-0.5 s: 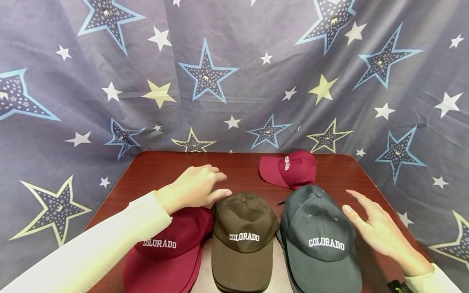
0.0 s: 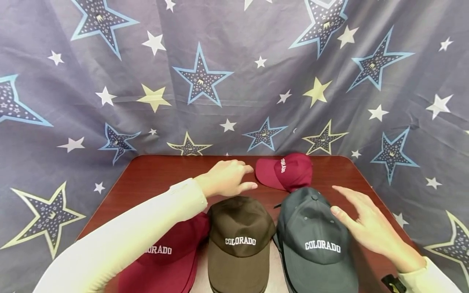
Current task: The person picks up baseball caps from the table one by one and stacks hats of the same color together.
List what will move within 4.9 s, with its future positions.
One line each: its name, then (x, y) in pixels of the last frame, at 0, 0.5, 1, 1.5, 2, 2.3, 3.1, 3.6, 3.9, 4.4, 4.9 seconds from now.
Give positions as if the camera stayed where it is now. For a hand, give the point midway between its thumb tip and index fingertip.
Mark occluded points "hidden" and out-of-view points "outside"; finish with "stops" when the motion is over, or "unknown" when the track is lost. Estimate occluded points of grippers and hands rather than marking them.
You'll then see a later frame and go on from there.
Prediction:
maroon Colorado baseball cap: (285, 172) (285, 172) (285, 172) (285, 172) (285, 172) (289, 169) (259, 176) (248, 179) (243, 179) (227, 176) (217, 167)
left hand: (248, 179) (272, 169) (286, 165) (287, 166) (292, 171) (290, 175) (262, 174) (253, 173) (245, 171) (232, 162) (219, 149)

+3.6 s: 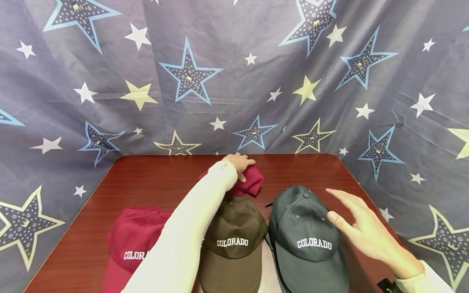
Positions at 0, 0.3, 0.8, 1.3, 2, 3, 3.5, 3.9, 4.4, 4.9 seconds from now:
maroon Colorado baseball cap: (240, 179) (235, 180) (219, 176) (208, 167) (194, 162) (154, 203) (151, 234) (151, 245) (147, 261) (145, 262)
left hand: (243, 172) (236, 170) (223, 162) (209, 148) (196, 137) (172, 168) (169, 196) (174, 200) (176, 220) (171, 229)

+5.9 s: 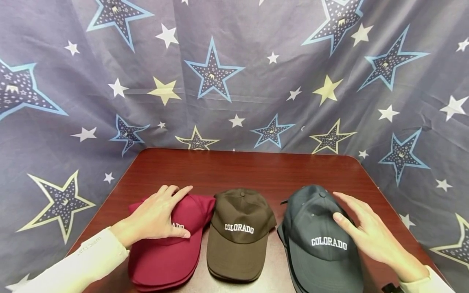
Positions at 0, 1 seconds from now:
left hand: (186, 209) (195, 201)

